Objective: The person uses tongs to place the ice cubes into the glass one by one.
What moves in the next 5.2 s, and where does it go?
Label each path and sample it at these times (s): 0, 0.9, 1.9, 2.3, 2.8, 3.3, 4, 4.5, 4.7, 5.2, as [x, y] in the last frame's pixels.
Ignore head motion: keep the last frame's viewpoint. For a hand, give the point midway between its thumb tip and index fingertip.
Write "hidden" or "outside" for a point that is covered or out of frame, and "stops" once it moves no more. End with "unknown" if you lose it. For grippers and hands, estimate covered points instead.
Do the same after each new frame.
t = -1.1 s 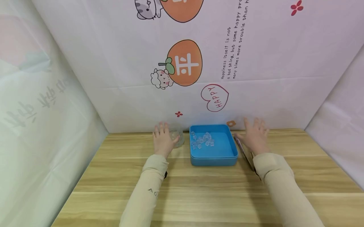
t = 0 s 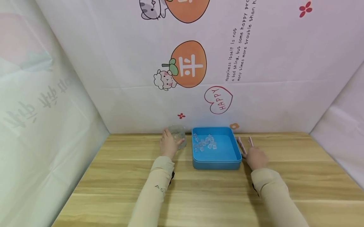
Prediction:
clear drinking glass: [177, 137] [179, 138] [179, 141] [179, 143] [179, 145] stops
pink-tipped tongs: [251, 154] [251, 155] [258, 140] [250, 138] [242, 143] [238, 148] [233, 148] [235, 149] [235, 149] [238, 149]
left hand: [178, 133] [180, 135] [181, 138] [181, 139] [183, 141] stops
right hand: [250, 158] [252, 156] [259, 138] [249, 135] [239, 142] [236, 147] [232, 148] [234, 149] [234, 149] [237, 148]

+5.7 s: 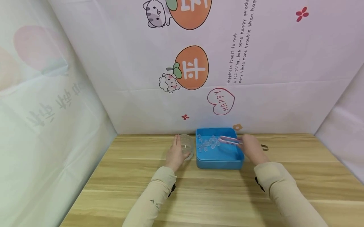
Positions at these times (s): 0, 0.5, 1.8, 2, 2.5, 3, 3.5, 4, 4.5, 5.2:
pink-tipped tongs: [243, 143] [228, 136] [212, 144] [213, 144] [220, 142] [224, 148] [224, 151] [224, 151] [225, 151] [228, 140]
clear ice cube: [221, 139] [204, 133] [190, 143] hidden hidden hidden hidden hidden hidden hidden
clear ice cube: [205, 149] [205, 149] [205, 149] [205, 149] [205, 149] [205, 149] [205, 149] [205, 149] [206, 149] [207, 135]
right hand: [241, 142] [226, 137] [210, 145] [211, 145] [218, 141] [223, 149] [223, 152] [222, 152] [224, 152] [226, 140]

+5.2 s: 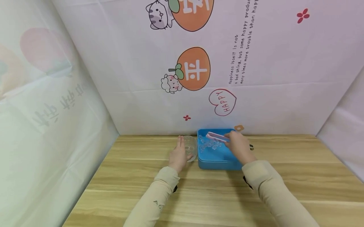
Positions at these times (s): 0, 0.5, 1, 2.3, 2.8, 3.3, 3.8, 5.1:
pink-tipped tongs: [230, 141] [218, 142] [214, 146] [224, 139] [232, 148] [232, 150] [230, 150] [233, 150]
clear ice cube: [209, 135] [196, 138] [193, 144] hidden hidden hidden hidden hidden
right hand: [227, 140] [216, 143] [212, 147] [223, 139] [230, 147] [231, 150] [230, 151] [232, 149]

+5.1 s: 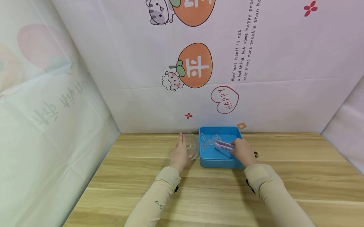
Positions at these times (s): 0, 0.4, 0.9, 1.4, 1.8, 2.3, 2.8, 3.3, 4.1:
pink-tipped tongs: [235, 149] [234, 141] [222, 139] [216, 144] [216, 145] [215, 145] [216, 144] [225, 138] [237, 147]
clear ice cube: [217, 144] [213, 134] [199, 134] [194, 141] [193, 142] hidden hidden hidden hidden
right hand: [235, 148] [233, 140] [220, 140] [213, 145] [213, 146] [213, 146] [214, 144] [223, 139] [237, 149]

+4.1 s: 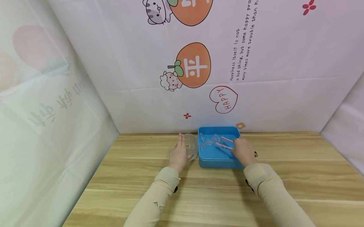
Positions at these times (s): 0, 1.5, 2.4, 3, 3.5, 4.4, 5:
pink-tipped tongs: [236, 147] [239, 146] [219, 140] [214, 145] [214, 145] [231, 144] [234, 148]
clear ice cube: [219, 141] [221, 140] [197, 134] [192, 141] [193, 141] hidden hidden
right hand: [236, 149] [238, 146] [217, 141] [212, 145] [212, 146] [229, 144] [234, 149]

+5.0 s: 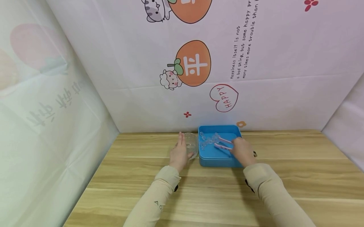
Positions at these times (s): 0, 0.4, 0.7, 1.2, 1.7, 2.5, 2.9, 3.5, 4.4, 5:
pink-tipped tongs: [235, 147] [234, 147] [234, 148] [235, 149] [236, 148] [233, 139] [223, 139] [218, 142] [217, 142] [221, 140]
clear ice cube: [217, 141] [217, 141] [217, 141] [215, 144] [216, 143] [211, 132] [200, 133] [195, 139] hidden hidden
right hand: [235, 148] [234, 148] [233, 148] [233, 148] [235, 147] [231, 138] [221, 139] [215, 144] [214, 144] [219, 140]

